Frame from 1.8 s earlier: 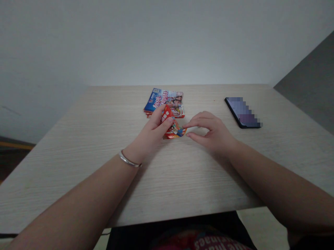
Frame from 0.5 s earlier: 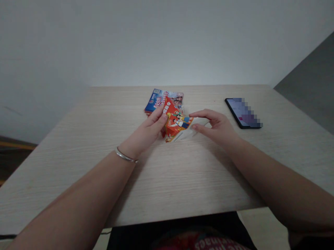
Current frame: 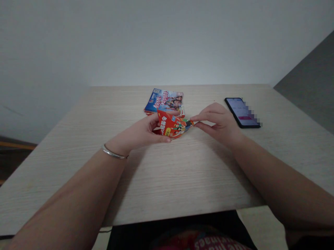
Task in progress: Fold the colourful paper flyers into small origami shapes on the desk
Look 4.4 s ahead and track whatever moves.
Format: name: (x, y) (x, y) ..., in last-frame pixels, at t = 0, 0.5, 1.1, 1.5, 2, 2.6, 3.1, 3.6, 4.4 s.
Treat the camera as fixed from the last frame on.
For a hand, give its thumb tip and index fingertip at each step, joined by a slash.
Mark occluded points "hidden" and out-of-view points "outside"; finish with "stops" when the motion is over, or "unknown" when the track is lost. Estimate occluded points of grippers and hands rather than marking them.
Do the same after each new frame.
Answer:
red and white paper flyer: (176, 126) (174, 129) (175, 128) (178, 124) (179, 124) (179, 123) (181, 120) stops
left hand: (173, 142)/(178, 117) (170, 120)/(176, 110) (172, 120)/(176, 121) (184, 141)/(184, 113) (180, 133)/(187, 115) (179, 132)/(183, 113) (177, 127)/(179, 117) (175, 126)/(178, 123) (174, 122)/(174, 121)
right hand: (194, 125)/(189, 121) (187, 134)/(183, 134) (183, 133)/(183, 130) (183, 124)/(189, 118) (186, 121)/(187, 111) (187, 120)/(190, 115) (186, 124)/(189, 118) (184, 125)/(188, 122) (191, 120)/(191, 119)

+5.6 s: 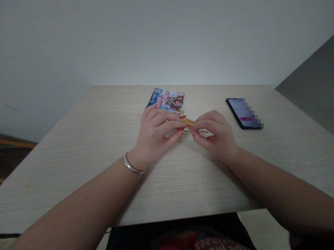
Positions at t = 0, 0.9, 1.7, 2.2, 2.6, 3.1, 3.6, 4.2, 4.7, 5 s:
red and white paper flyer: (187, 125) (188, 129) (186, 128) (186, 130) (182, 128) (181, 118) (183, 127) (178, 130) (175, 136) (177, 128)
left hand: (185, 131)/(187, 128) (184, 130)/(181, 131) (181, 130)/(181, 131) (181, 131)/(181, 135) (178, 129)/(178, 133) (170, 116)/(166, 118) (170, 120)/(161, 99) (165, 115)/(166, 102) (165, 116)/(161, 95) (176, 125)/(168, 96)
right hand: (193, 130)/(191, 134) (193, 131)/(193, 133) (193, 130)/(192, 131) (192, 131)/(192, 134) (194, 126)/(192, 127) (188, 124)/(190, 128) (192, 124)/(192, 125) (185, 138)/(184, 125) (182, 147)/(176, 135) (186, 135)/(183, 132)

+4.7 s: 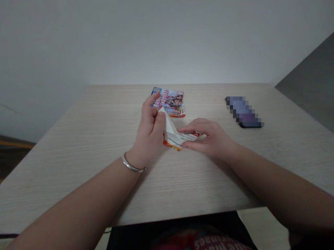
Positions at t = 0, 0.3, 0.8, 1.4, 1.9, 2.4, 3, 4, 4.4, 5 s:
red and white paper flyer: (175, 135) (177, 126) (183, 122) (186, 121) (188, 122) stops
left hand: (165, 114)/(160, 93) (176, 123)/(167, 94) (186, 138)/(175, 95) (189, 138)/(177, 91) (188, 137)/(180, 93) (179, 132)/(186, 106) (187, 138)/(182, 95) (180, 122)/(178, 101) (182, 126)/(183, 107) (185, 133)/(181, 100)
right hand: (182, 145)/(176, 134) (186, 134)/(183, 131) (194, 122)/(194, 120) (197, 119)/(194, 120) (199, 116)/(197, 117) (198, 119)/(192, 119) (197, 120)/(190, 119) (198, 117)/(195, 115) (200, 114)/(196, 115) (202, 114)/(198, 117)

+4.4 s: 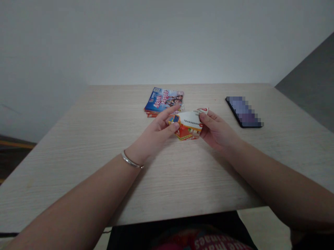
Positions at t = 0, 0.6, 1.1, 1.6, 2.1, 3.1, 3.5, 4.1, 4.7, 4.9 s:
red and white paper flyer: (189, 124) (187, 122) (188, 120) (189, 124) (190, 129) (193, 139) (183, 128) (183, 128) (188, 126) (190, 126)
left hand: (182, 125)/(183, 107) (185, 131)/(181, 100) (187, 131)/(187, 110) (186, 128)/(191, 116) (185, 126)/(191, 122) (184, 131)/(181, 138) (176, 120)/(172, 126) (181, 123)/(180, 129) (180, 126)/(184, 123) (180, 125)/(184, 120)
right hand: (199, 113)/(195, 114) (202, 113)/(197, 116) (192, 120)/(193, 118) (187, 122)/(192, 117) (192, 118)/(198, 120) (185, 121)/(191, 126) (187, 132)/(187, 125) (185, 129)/(180, 127) (188, 125)/(184, 122) (191, 121)/(189, 117)

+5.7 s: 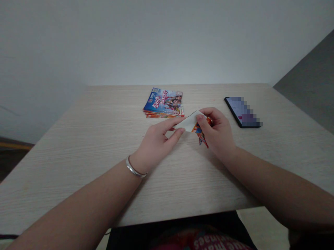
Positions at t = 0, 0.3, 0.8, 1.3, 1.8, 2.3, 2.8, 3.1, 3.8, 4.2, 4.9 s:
red and white paper flyer: (192, 124) (191, 128) (192, 133) (190, 133) (187, 130) (186, 126) (185, 125) (186, 123) (186, 125) stops
left hand: (184, 130)/(186, 119) (185, 129)/(184, 133) (184, 131)/(183, 137) (184, 133)/(182, 138) (182, 130)/(181, 133) (181, 129)/(181, 129) (180, 128)/(179, 128) (179, 127)/(178, 128) (179, 128)/(182, 127) (181, 131)/(182, 132) (183, 131)/(184, 130)
right hand: (196, 115)/(195, 117) (192, 122)/(192, 122) (191, 125)/(192, 126) (189, 131)/(188, 133) (188, 129)/(190, 130) (189, 128)/(191, 130) (192, 126)/(194, 128) (193, 126)/(194, 126) (189, 129)/(187, 129) (189, 130)/(187, 132) (190, 131)/(188, 132)

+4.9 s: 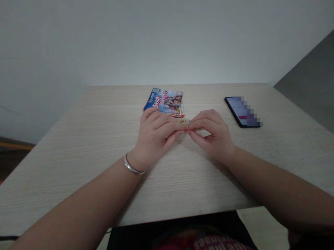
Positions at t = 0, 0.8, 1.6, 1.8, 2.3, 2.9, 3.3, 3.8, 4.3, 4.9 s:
red and white paper flyer: (186, 126) (184, 122) (180, 118) (182, 122) (183, 123) (183, 127) (184, 130) (185, 133) (185, 136) (185, 137)
left hand: (182, 131)/(183, 130) (176, 125)/(175, 123) (173, 118)/(166, 123) (175, 124)/(167, 125) (176, 126)/(175, 125) (180, 129)/(182, 130) (183, 132)/(181, 138) (182, 129)/(180, 129) (182, 130)/(181, 130) (183, 131)/(181, 132)
right hand: (189, 130)/(187, 132) (194, 124)/(193, 124) (188, 122)/(197, 126) (189, 121)/(199, 117) (188, 127)/(188, 125) (185, 131)/(185, 129) (185, 132)/(185, 134) (185, 130)/(185, 127) (185, 131)/(188, 131) (186, 132)/(186, 133)

